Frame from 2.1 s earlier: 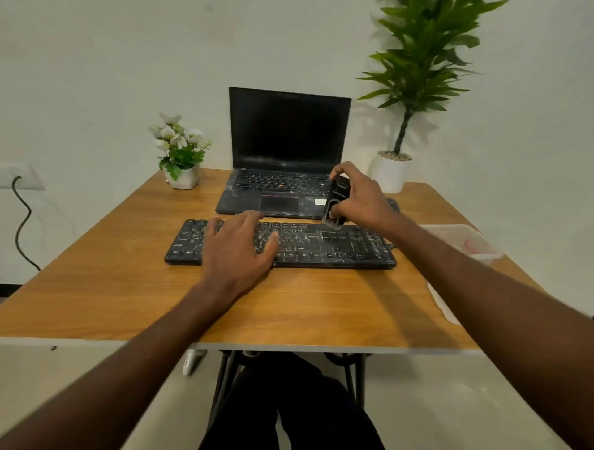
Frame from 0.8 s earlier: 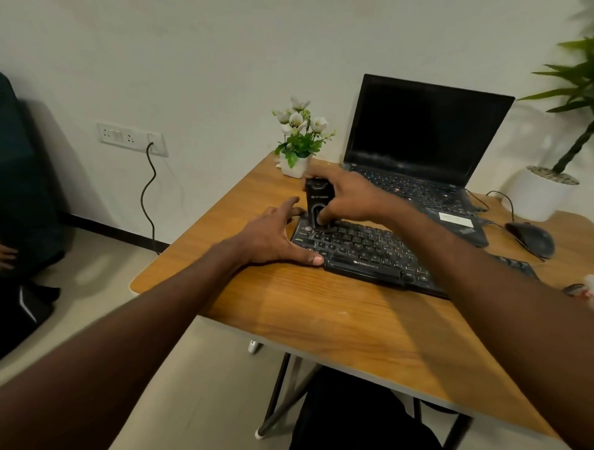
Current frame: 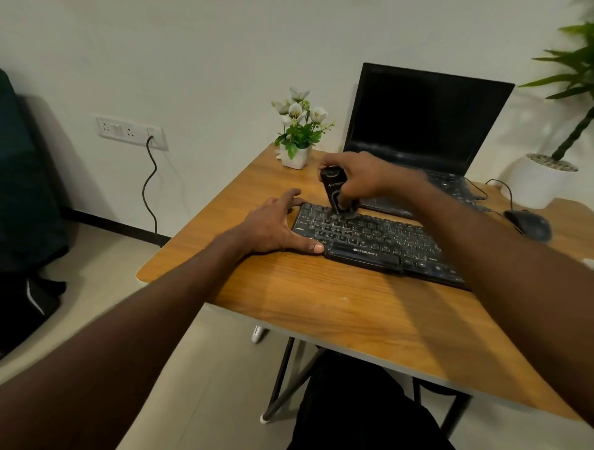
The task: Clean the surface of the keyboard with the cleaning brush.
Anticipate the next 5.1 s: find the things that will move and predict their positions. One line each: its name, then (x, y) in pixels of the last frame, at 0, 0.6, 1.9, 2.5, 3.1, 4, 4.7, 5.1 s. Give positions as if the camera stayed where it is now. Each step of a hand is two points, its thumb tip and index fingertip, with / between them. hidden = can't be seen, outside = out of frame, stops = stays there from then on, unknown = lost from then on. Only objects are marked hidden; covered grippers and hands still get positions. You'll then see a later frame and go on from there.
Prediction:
black cleaning brush: (338, 190) (320, 180) (344, 195) (337, 186) (366, 190) (374, 204) (333, 192) (354, 194)
right hand: (338, 199)/(319, 162) (316, 196)/(311, 156) (347, 210)/(329, 170) (338, 202)/(329, 161) (360, 205)/(357, 164) (376, 216)/(363, 179) (333, 206)/(323, 165) (352, 210)/(347, 168)

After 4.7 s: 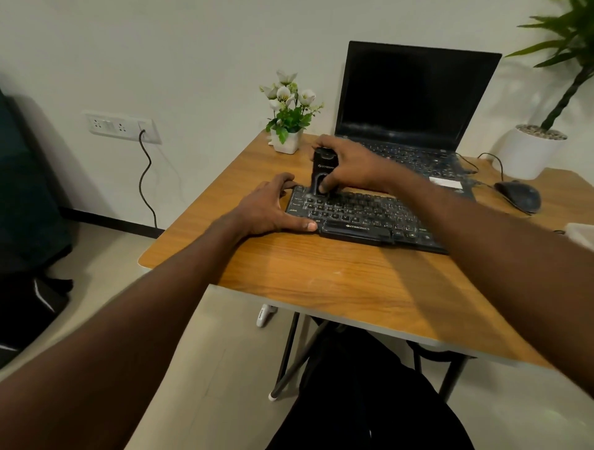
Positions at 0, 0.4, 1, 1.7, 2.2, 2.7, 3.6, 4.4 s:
black cleaning brush: (323, 173) (344, 173) (392, 170) (401, 183) (420, 188) (405, 181) (399, 181) (428, 188)
left hand: (315, 227)/(293, 177) (317, 226)/(294, 177) (344, 184)/(328, 167) (368, 210)/(356, 204) (367, 209)/(355, 205) stops
right hand: (324, 186)/(312, 146) (343, 188)/(336, 148) (384, 184)/(385, 146) (396, 197)/(389, 161) (420, 200)/(411, 164) (403, 197)/(399, 161) (396, 189)/(384, 162) (424, 199)/(420, 161)

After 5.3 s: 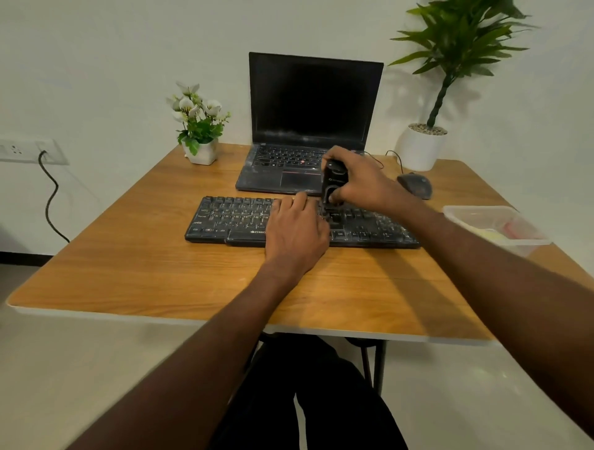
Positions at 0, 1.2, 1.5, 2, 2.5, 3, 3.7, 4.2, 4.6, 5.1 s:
black cleaning brush: (333, 183) (372, 182) (356, 183) (339, 186) (336, 185) (349, 185) (352, 184) (357, 179) (366, 189) (372, 183)
right hand: (332, 199)/(323, 162) (371, 195)/(362, 164) (353, 198)/(346, 164) (340, 201)/(326, 169) (335, 197)/(323, 163) (346, 196)/(341, 164) (350, 196)/(350, 164) (353, 193)/(350, 164) (361, 203)/(360, 168) (369, 200)/(360, 166)

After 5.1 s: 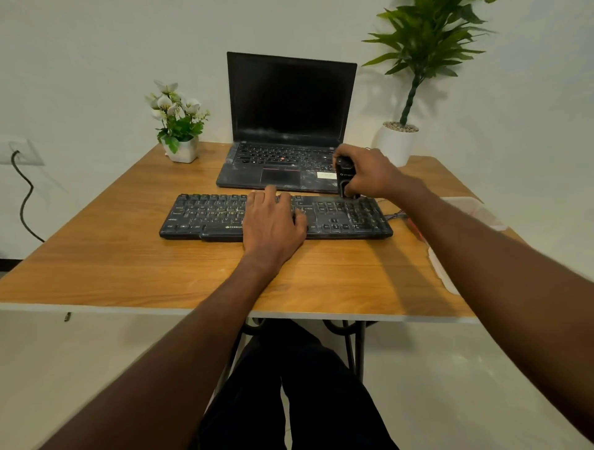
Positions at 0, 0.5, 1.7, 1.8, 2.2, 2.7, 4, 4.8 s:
black cleaning brush: (345, 177) (351, 181) (346, 185) (359, 181) (362, 177) (382, 185) (367, 182) (382, 198)
left hand: (299, 210)/(283, 207) (314, 209)/(301, 193) (332, 215)/(317, 209) stops
right hand: (343, 193)/(334, 161) (347, 195)/(346, 161) (348, 198)/(336, 166) (356, 192)/(344, 161) (361, 195)/(356, 160) (382, 197)/(370, 169) (365, 197)/(358, 165) (387, 214)/(369, 188)

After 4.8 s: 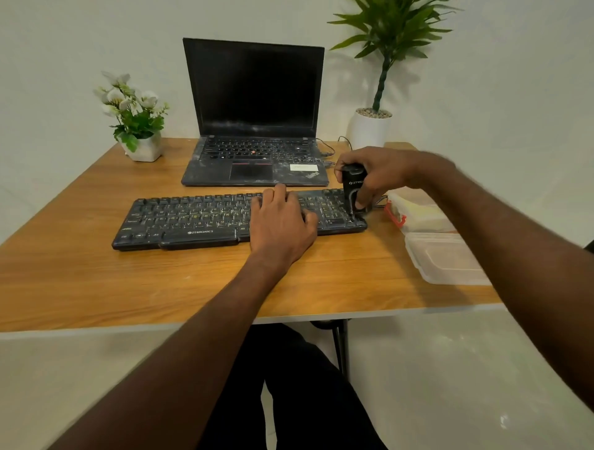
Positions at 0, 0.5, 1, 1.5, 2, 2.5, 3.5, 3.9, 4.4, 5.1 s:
black cleaning brush: (355, 188) (365, 197) (369, 198) (357, 176) (283, 183) (159, 167) (129, 186) (141, 181) (130, 179) (151, 186)
left hand: (306, 209)/(289, 205) (306, 209)/(289, 205) (306, 209)/(289, 206) (306, 207)/(291, 204) (154, 212)/(132, 186) (152, 246)/(134, 187) (151, 243)/(131, 185) (151, 242)/(129, 186) (151, 244)/(132, 190) (152, 243)/(136, 192)
right hand: (361, 205)/(341, 179) (372, 215)/(351, 189) (374, 215)/(352, 187) (354, 199)/(343, 160) (270, 187)/(300, 154) (153, 187)/(153, 133) (134, 203)/(104, 162) (142, 197)/(115, 159) (136, 197)/(102, 161) (153, 202)/(124, 162)

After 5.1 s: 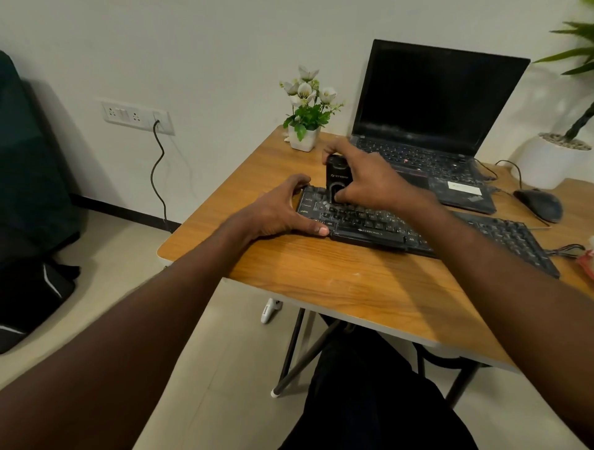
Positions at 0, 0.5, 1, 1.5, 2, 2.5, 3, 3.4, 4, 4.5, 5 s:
black cleaning brush: (338, 179) (344, 180) (371, 179) (366, 178) (382, 184) (390, 182) (411, 186) (398, 190) (418, 194) (440, 193) (448, 207)
left hand: (325, 232)/(309, 180) (326, 232)/(310, 182) (327, 230)/(312, 182) (327, 231)/(311, 183) (327, 231)/(312, 184) (347, 198)/(323, 170) (360, 207)/(355, 199) (361, 206)/(359, 202) (363, 207)/(364, 200) stops
right hand: (334, 194)/(322, 153) (343, 196)/(337, 154) (368, 194)/(361, 156) (365, 193)/(354, 152) (378, 202)/(376, 161) (384, 195)/(389, 154) (406, 205)/(402, 164) (394, 207)/(390, 167) (417, 210)/(410, 171) (438, 206)/(427, 170) (450, 223)/(440, 187)

